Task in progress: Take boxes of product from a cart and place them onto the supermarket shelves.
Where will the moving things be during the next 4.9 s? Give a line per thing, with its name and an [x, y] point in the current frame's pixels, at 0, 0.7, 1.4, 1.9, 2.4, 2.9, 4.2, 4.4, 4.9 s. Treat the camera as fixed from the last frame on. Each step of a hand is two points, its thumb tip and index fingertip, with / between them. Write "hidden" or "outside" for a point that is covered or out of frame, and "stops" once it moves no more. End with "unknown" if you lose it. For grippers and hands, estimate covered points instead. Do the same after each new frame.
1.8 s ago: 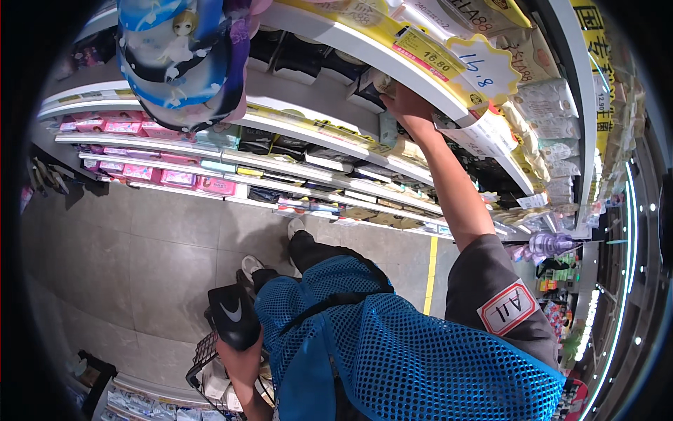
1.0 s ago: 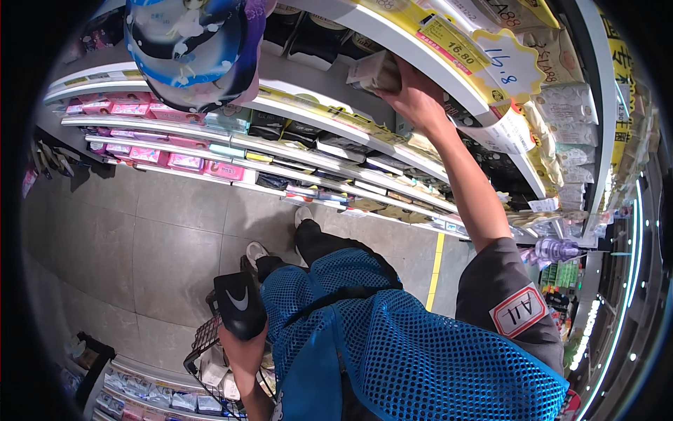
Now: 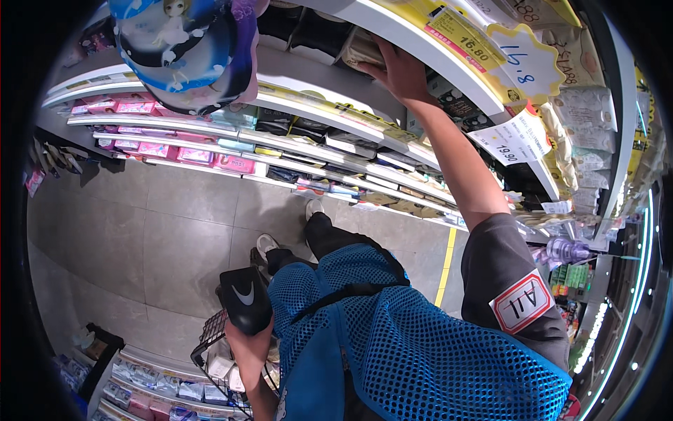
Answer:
black handheld barcode scanner: [245, 298] [251, 299] [279, 299] [262, 308] [265, 308] [288, 314] [285, 304] [287, 305] [298, 307]
gold and navy sanitary pad pack: [363, 51] [358, 54] [365, 56] [369, 68] [406, 101] [358, 78] [353, 79] [351, 81] [357, 85]
left hand: [270, 315]/[256, 304] [274, 314]/[260, 302] [297, 317]/[272, 302] [284, 322]/[264, 313] [292, 322]/[276, 315] [315, 327]/[301, 320] [311, 317]/[296, 311] [312, 316]/[298, 312] [323, 319]/[305, 314]
right hand: [360, 68]/[373, 35] [361, 71]/[367, 33] [371, 72]/[381, 34] [384, 89]/[396, 49] [410, 124]/[436, 92] [367, 67]/[367, 45] [346, 95]/[350, 58] [347, 88]/[351, 57] [361, 94]/[357, 70]

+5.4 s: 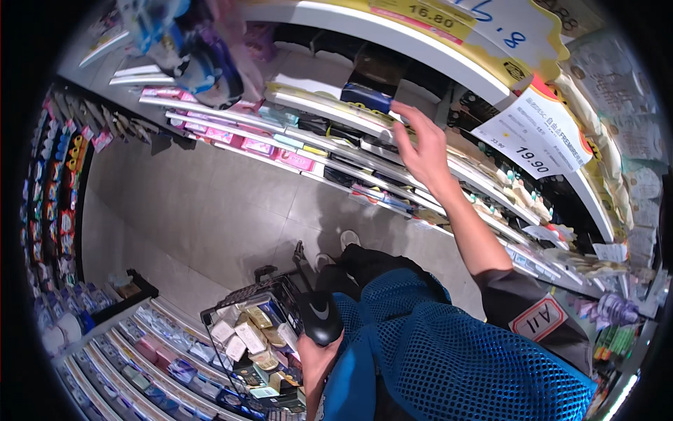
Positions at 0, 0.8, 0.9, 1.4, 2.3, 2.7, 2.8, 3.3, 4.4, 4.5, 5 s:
black handheld barcode scanner: [320, 315] [320, 399] [321, 405] [320, 408] [313, 405] [309, 399] [302, 396] [269, 383] [233, 290] stops
gold and navy sanitary pad pack: hidden [239, 345] [239, 345] [264, 338] [247, 368] [282, 351] [290, 340] [304, 298] [430, 123] [427, 111] [415, 101]
left hand: [341, 330]/[327, 319] [337, 405]/[327, 400] [337, 409]/[329, 406] [334, 410]/[325, 407] [338, 402]/[300, 386] [338, 402]/[307, 381] [333, 402]/[303, 380] [305, 391]/[280, 368] [261, 323]/[258, 305] [259, 322]/[256, 304] [259, 319]/[256, 299]
right hand: [392, 131]/[391, 115] [275, 336]/[269, 331] [268, 322]/[258, 315] [286, 326]/[269, 294] [252, 311]/[237, 317] [283, 310]/[264, 277] [291, 302]/[272, 262] [343, 249]/[292, 230] [442, 114]/[442, 114] [437, 98]/[449, 99] [429, 90]/[441, 89]

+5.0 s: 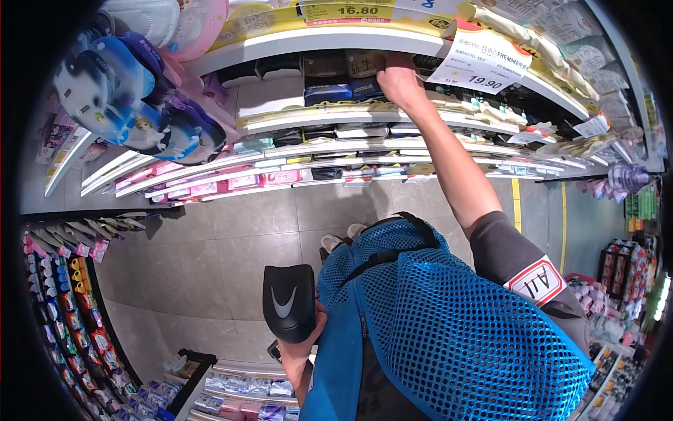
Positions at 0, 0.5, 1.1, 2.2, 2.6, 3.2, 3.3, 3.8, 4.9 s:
black handheld barcode scanner: [288, 302] [291, 298] [298, 293] [302, 287] [304, 284] [311, 285] [315, 287] [337, 301] [419, 398]
left hand: [325, 317]/[315, 301] [325, 313]/[314, 293] [331, 311]/[321, 296] [331, 304]/[321, 291] [333, 302]/[318, 288] [340, 302]/[323, 287] [344, 303]/[327, 288] [368, 309]/[343, 299] [428, 390]/[424, 392]
right hand: [374, 62]/[384, 56] [385, 58]/[398, 44] [356, 78]/[363, 51] [343, 77]/[351, 55] [343, 76]/[354, 50] [342, 86]/[355, 57] [342, 88]/[356, 59] [381, 244]/[376, 237] [342, 356]/[326, 363]

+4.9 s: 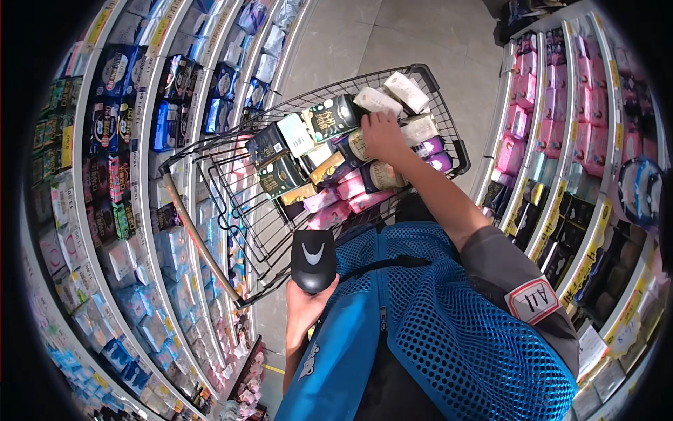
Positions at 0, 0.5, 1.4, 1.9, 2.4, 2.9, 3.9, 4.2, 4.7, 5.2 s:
black handheld barcode scanner: [313, 259] [279, 246] [377, 262] [452, 253] [516, 243] [562, 234] [566, 217] [570, 201] [557, 188] [554, 190]
gold and navy sanitary pad pack: [355, 147] [363, 154] [519, 205] [556, 264] [583, 256] [596, 239] [582, 255] [592, 252] [610, 236] [610, 238]
left hand: [335, 277]/[327, 269] [300, 263]/[293, 254] [384, 292]/[391, 261] unknown
right hand: [366, 148]/[365, 124] [376, 163]/[367, 132] [531, 243]/[526, 171] [577, 263]/[569, 240] [588, 268]/[583, 244] [595, 257]/[593, 232] [570, 274]/[591, 252] [593, 259]/[600, 250] [616, 245]/[616, 244] [619, 243]/[622, 242]

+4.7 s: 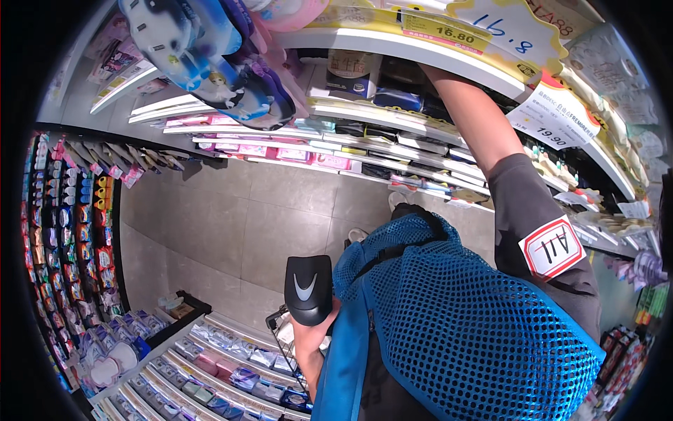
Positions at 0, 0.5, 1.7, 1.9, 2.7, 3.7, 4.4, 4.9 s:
black handheld barcode scanner: [308, 288] [314, 281] [327, 270] [327, 267] [325, 256] stops
gold and navy sanitary pad pack: [350, 73] [351, 77] [353, 82] stops
left hand: [339, 307]/[327, 294] [340, 300]/[328, 286] [349, 290]/[338, 275] [350, 288]/[339, 275] [348, 276]/[339, 263] [350, 277]/[340, 266] [352, 282]/[341, 269] [346, 280]/[337, 268]
right hand: [358, 56]/[360, 42] [351, 53]/[350, 36] [334, 67]/[340, 64] [329, 66]/[339, 63] [329, 65]/[334, 60] [331, 68]/[345, 62] [333, 80]/[346, 66] [333, 86]/[340, 78]

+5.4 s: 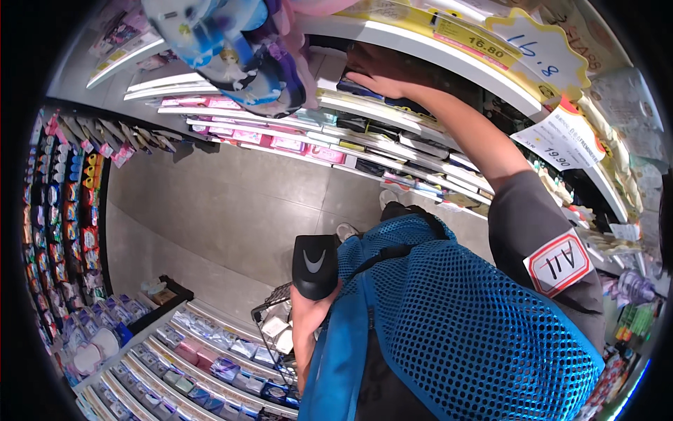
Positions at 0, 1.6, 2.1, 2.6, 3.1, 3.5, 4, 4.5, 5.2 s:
black handheld barcode scanner: [314, 265] [321, 254] [323, 251] [325, 258] [326, 260] [325, 267] [327, 296] [374, 334] [399, 401]
left hand: [336, 283]/[328, 271] [340, 275]/[331, 262] [341, 273]/[334, 259] [342, 278]/[335, 265] [342, 283]/[334, 269] [340, 291]/[333, 276] [352, 308]/[338, 300] [397, 333]/[384, 331] [410, 397]/[408, 396]

